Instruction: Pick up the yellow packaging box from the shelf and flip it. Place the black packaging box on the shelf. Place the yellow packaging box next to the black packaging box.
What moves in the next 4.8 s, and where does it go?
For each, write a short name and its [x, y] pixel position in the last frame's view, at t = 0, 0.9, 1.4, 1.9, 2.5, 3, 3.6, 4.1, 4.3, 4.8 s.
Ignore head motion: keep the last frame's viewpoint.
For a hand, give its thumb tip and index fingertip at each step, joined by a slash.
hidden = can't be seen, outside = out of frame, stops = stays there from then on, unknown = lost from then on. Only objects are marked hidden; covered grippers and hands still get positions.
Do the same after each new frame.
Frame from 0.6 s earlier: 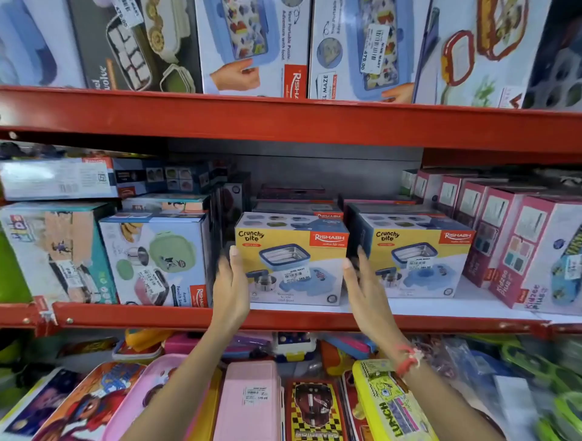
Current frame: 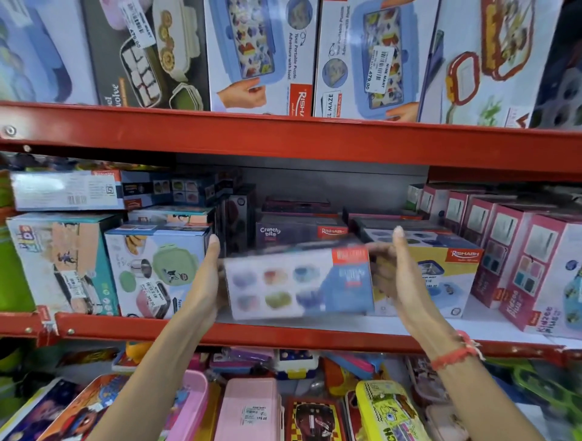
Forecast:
yellow and black Crunchy Bite box: [432, 273] [432, 273] [432, 273] [430, 275] [447, 272] [434, 277] stops
left hand: [221, 236]/[250, 260] [261, 285]/[245, 262] [370, 279]/[373, 265] [371, 258]/[359, 274] [405, 261]/[398, 252] [394, 282]/[378, 254] [314, 281]/[303, 256] [226, 276]/[243, 256] [223, 284]/[244, 267] [256, 289]/[268, 275]
right hand: [391, 231]/[360, 252] [340, 276]/[361, 236] [459, 253]/[455, 239] [491, 250]/[461, 270] [483, 243]/[483, 225] [465, 269]/[481, 240] [389, 275]/[388, 248] [373, 269]/[361, 259] [383, 287]/[365, 260] [412, 281]/[387, 268]

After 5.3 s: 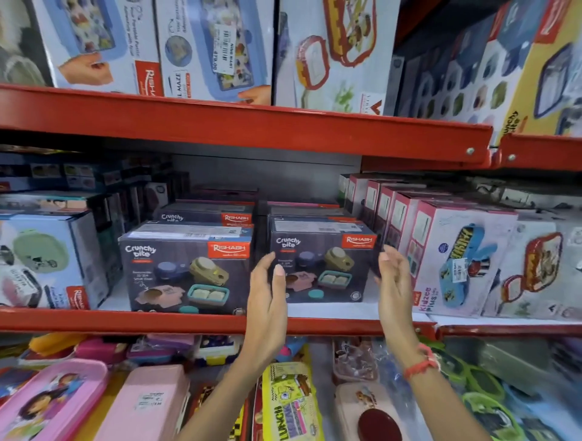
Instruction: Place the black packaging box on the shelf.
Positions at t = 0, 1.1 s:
yellow and black Crunchy Bite box: [322, 261] [326, 276]
left hand: [280, 268]/[278, 249] [269, 274]/[271, 263]
right hand: [382, 253]/[380, 245] [381, 266]/[385, 250]

